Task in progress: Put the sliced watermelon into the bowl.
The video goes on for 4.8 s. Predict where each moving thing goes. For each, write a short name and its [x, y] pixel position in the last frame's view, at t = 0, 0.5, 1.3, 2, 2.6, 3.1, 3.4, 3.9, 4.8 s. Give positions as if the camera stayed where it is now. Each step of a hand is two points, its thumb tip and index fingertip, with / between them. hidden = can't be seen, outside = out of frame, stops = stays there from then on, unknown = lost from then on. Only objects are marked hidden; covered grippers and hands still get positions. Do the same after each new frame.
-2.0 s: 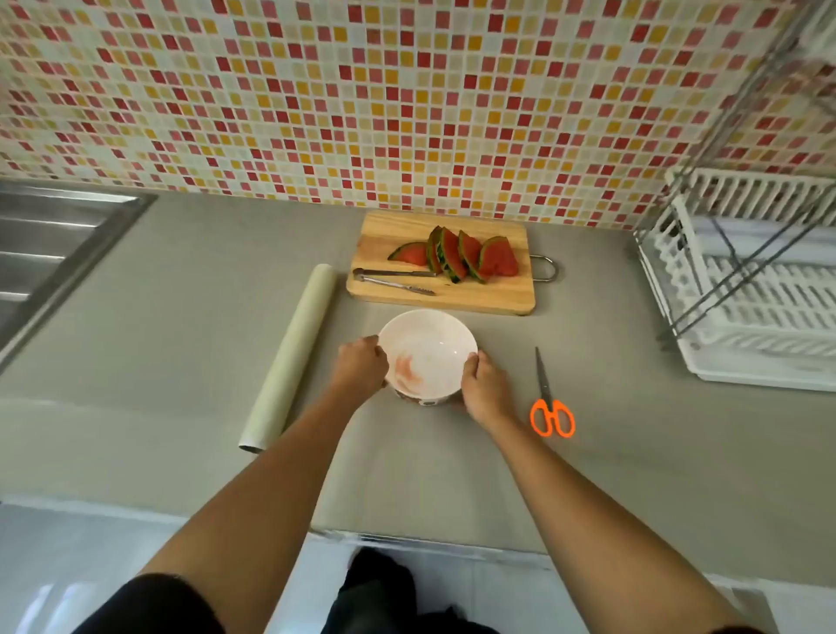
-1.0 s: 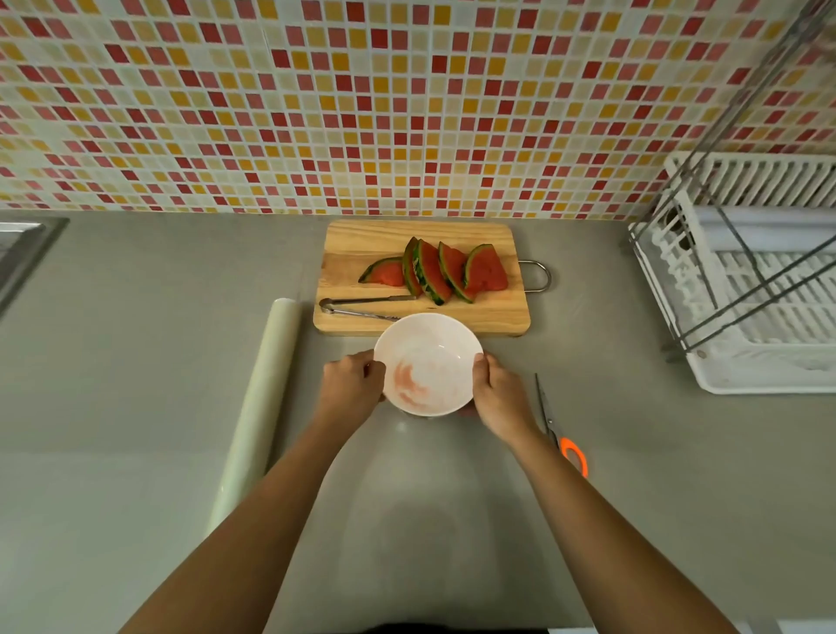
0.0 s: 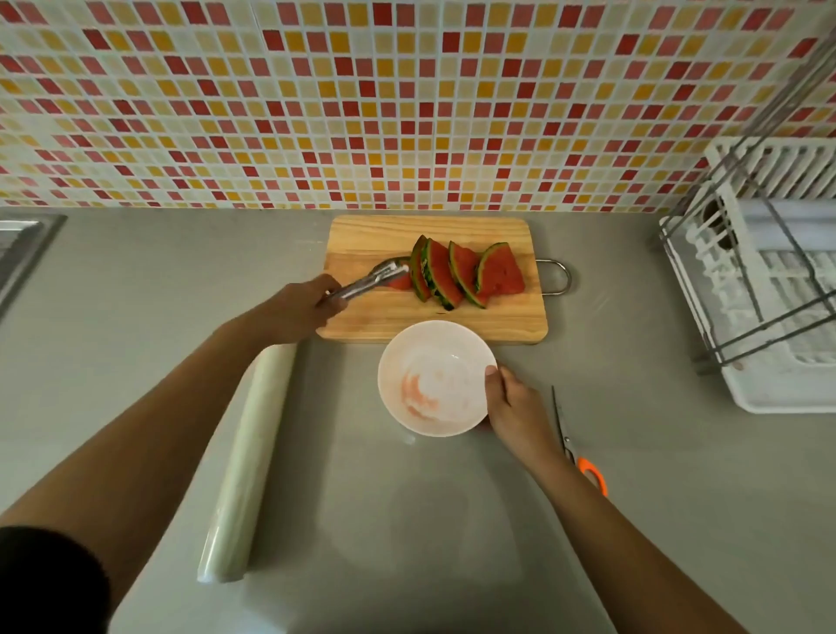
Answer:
metal tongs: [366, 282] [455, 260] [432, 252] [378, 378] [442, 299] [424, 284] [373, 369] [383, 314] [376, 289]
watermelon slice: [499, 271] [499, 271] [484, 260] [440, 389] [439, 387] [439, 387] hidden hidden hidden
watermelon slice: [465, 272] [465, 272] [465, 272] [465, 272] [465, 272] [476, 258] [436, 381] [444, 382] [444, 382]
left hand: [350, 300]/[342, 302] [441, 258]/[425, 274] [412, 251]/[404, 264] [370, 370]/[348, 387] [432, 294]/[428, 304] [401, 277]/[399, 293] [354, 343]/[351, 355] [370, 292]/[356, 311] [356, 279]/[358, 290]

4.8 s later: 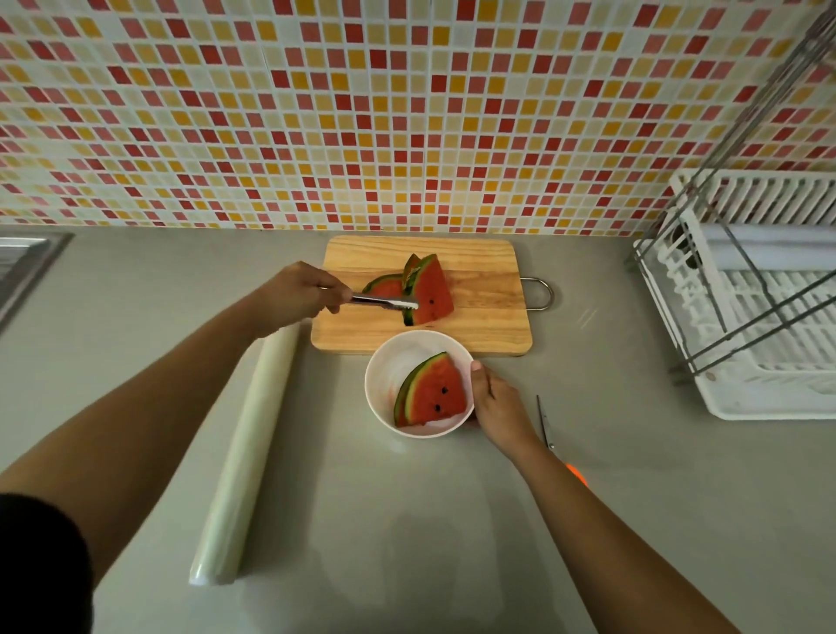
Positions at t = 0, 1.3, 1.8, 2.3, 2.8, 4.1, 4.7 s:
metal tongs: [370, 299] [386, 308] [368, 362] [346, 346] [340, 292] [350, 383] [349, 279]
thick watermelon slice: [428, 292] [426, 400] [426, 400] hidden hidden hidden hidden
watermelon slice: [410, 268] [420, 282] [435, 370] [438, 394] stops
small watermelon slice: [384, 286] [384, 286] [384, 286] [384, 286] [384, 286] [397, 373] [401, 398]
left hand: [351, 291]/[353, 301] [372, 313]/[372, 325] [343, 352]/[344, 366] [323, 327]/[327, 327] [325, 293]/[325, 296] [332, 385]/[324, 402] [346, 287]/[335, 292]

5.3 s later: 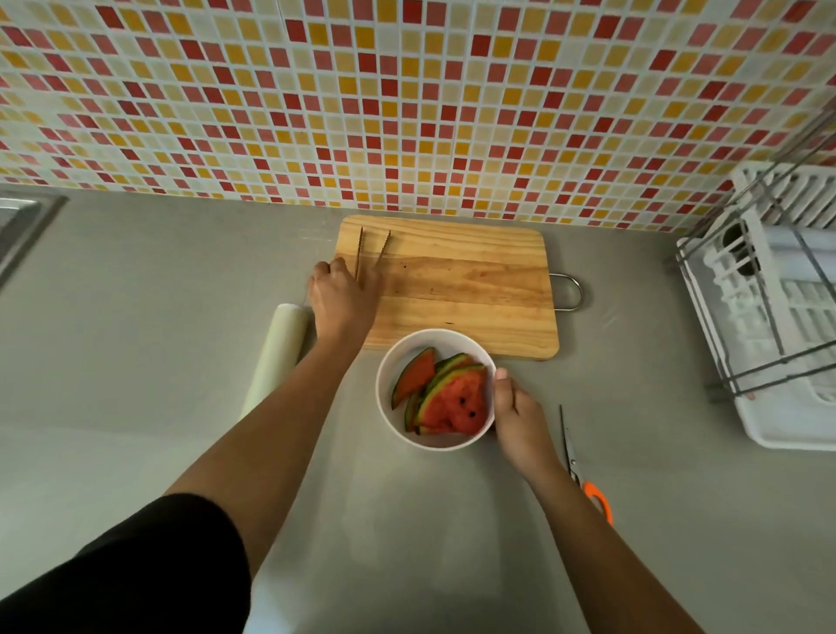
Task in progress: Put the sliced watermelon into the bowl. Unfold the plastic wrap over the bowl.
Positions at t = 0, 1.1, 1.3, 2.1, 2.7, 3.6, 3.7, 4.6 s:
white bowl: [436, 390] [429, 442] [433, 440] [428, 475] stops
metal tongs: [370, 255] [344, 292] stops
roll of plastic wrap: [265, 386] [265, 386] [255, 435] [383, 282] [452, 284] [478, 334] [473, 334] [443, 338]
left hand: [368, 269]/[349, 278] [257, 385]/[273, 392] [251, 395]/[252, 418] [378, 245]/[372, 253] [392, 200]/[425, 236] [494, 272]/[476, 200] [491, 274]/[480, 202] [445, 282]/[439, 196]
right hand: [499, 370]/[477, 398] [492, 421]/[475, 454] [494, 421]/[474, 448] [442, 422]/[444, 365] [440, 457]/[462, 358] [532, 124]/[547, 80] [530, 127]/[544, 89] [536, 77]/[518, 83]

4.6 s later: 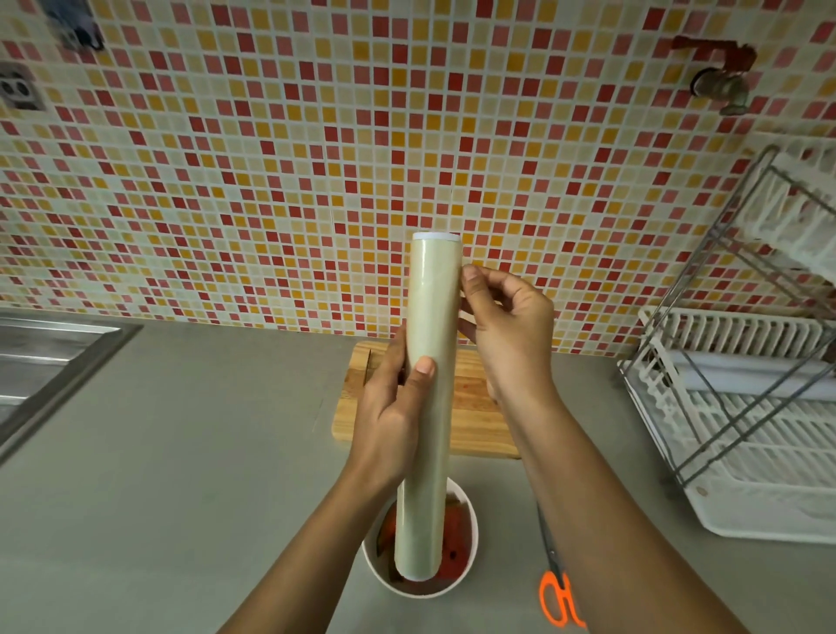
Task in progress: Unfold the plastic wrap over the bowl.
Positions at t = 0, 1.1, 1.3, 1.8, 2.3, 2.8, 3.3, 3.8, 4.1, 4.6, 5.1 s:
roll of plastic wrap: [428, 403] [427, 426] [429, 427] [419, 429] [420, 428] [425, 436] [419, 430] [416, 424] [420, 426] [413, 429] [410, 425]
left hand: [427, 358]/[425, 318] [428, 375]/[421, 325] [436, 378]/[424, 323] [423, 378]/[419, 330] [425, 379]/[418, 328] [420, 377]/[427, 335] [420, 377]/[422, 331] [419, 372]/[418, 327] stops
right hand: [466, 267]/[459, 269] [469, 270]/[473, 253] [483, 267]/[479, 264] [463, 275]/[460, 267] [466, 267]/[462, 268] [469, 272]/[461, 274] [462, 271]/[466, 259] [462, 271]/[462, 262] [464, 269]/[463, 263] [461, 276]/[458, 267] [455, 276]/[458, 270]

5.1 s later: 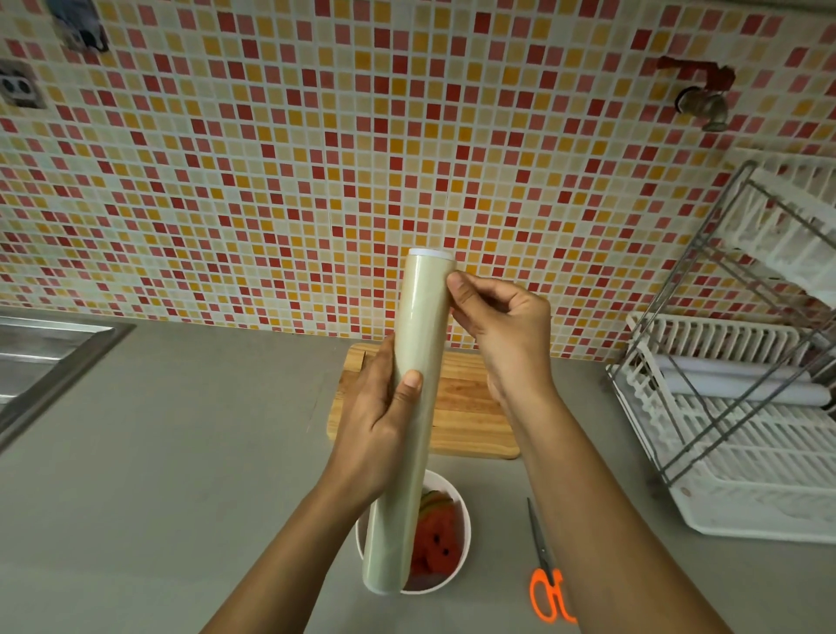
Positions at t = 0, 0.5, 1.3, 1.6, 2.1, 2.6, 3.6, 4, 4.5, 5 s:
roll of plastic wrap: [409, 418] [411, 420] [414, 430] [430, 434] [422, 436] [416, 425] [415, 429] [410, 422] [405, 394] [407, 381]
left hand: [418, 369]/[412, 325] [423, 371]/[411, 324] [419, 370]/[418, 331] [438, 374]/[438, 335] [433, 377]/[438, 338] [418, 375]/[423, 330] [424, 378]/[412, 330] [413, 369]/[413, 328] [400, 351]/[396, 310] [404, 340]/[400, 297]
right hand: [452, 278]/[455, 271] [459, 274]/[452, 278] [460, 267]/[453, 268] [474, 269]/[450, 279] [478, 266]/[455, 286] [463, 281]/[463, 271] [466, 278]/[450, 289] [474, 272]/[462, 278] [455, 302]/[450, 305] [435, 335]/[432, 340]

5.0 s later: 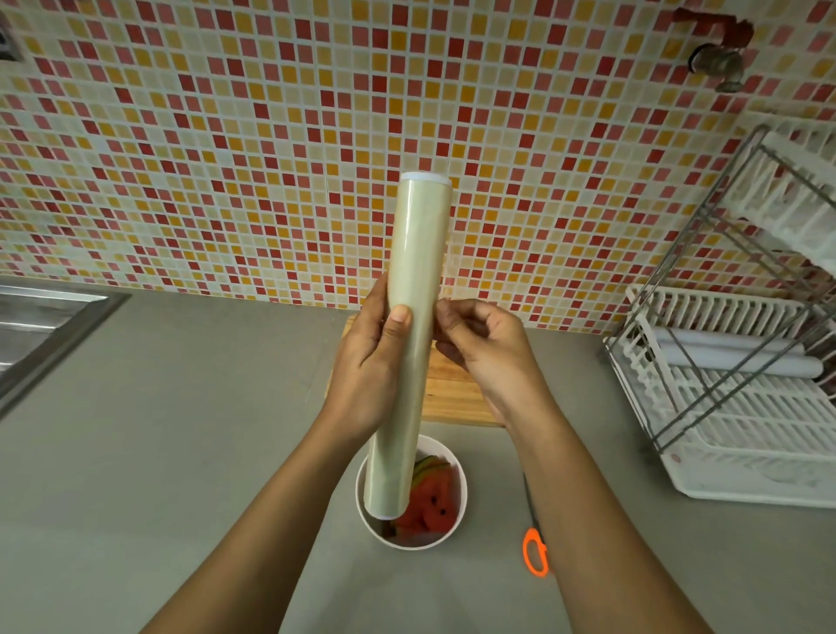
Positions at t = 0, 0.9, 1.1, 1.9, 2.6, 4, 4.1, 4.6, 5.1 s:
roll of plastic wrap: [406, 345] [396, 312] [393, 312] [401, 326] [406, 323] [396, 304] [398, 302] [395, 293] [388, 284]
left hand: [403, 304]/[400, 261] [389, 279]/[384, 239] [386, 278]/[380, 239] [387, 292]/[393, 257] [399, 300]/[390, 254] [387, 276]/[384, 236] [390, 276]/[384, 235] [388, 270]/[378, 224] [379, 263]/[367, 222]
right hand: [435, 300]/[432, 306] [418, 343]/[419, 339] [413, 339]/[414, 341] [424, 303]/[420, 306] [449, 293]/[443, 303] [425, 330]/[423, 338] [432, 325]/[428, 334] [414, 342]/[416, 352] [403, 350]/[405, 355]

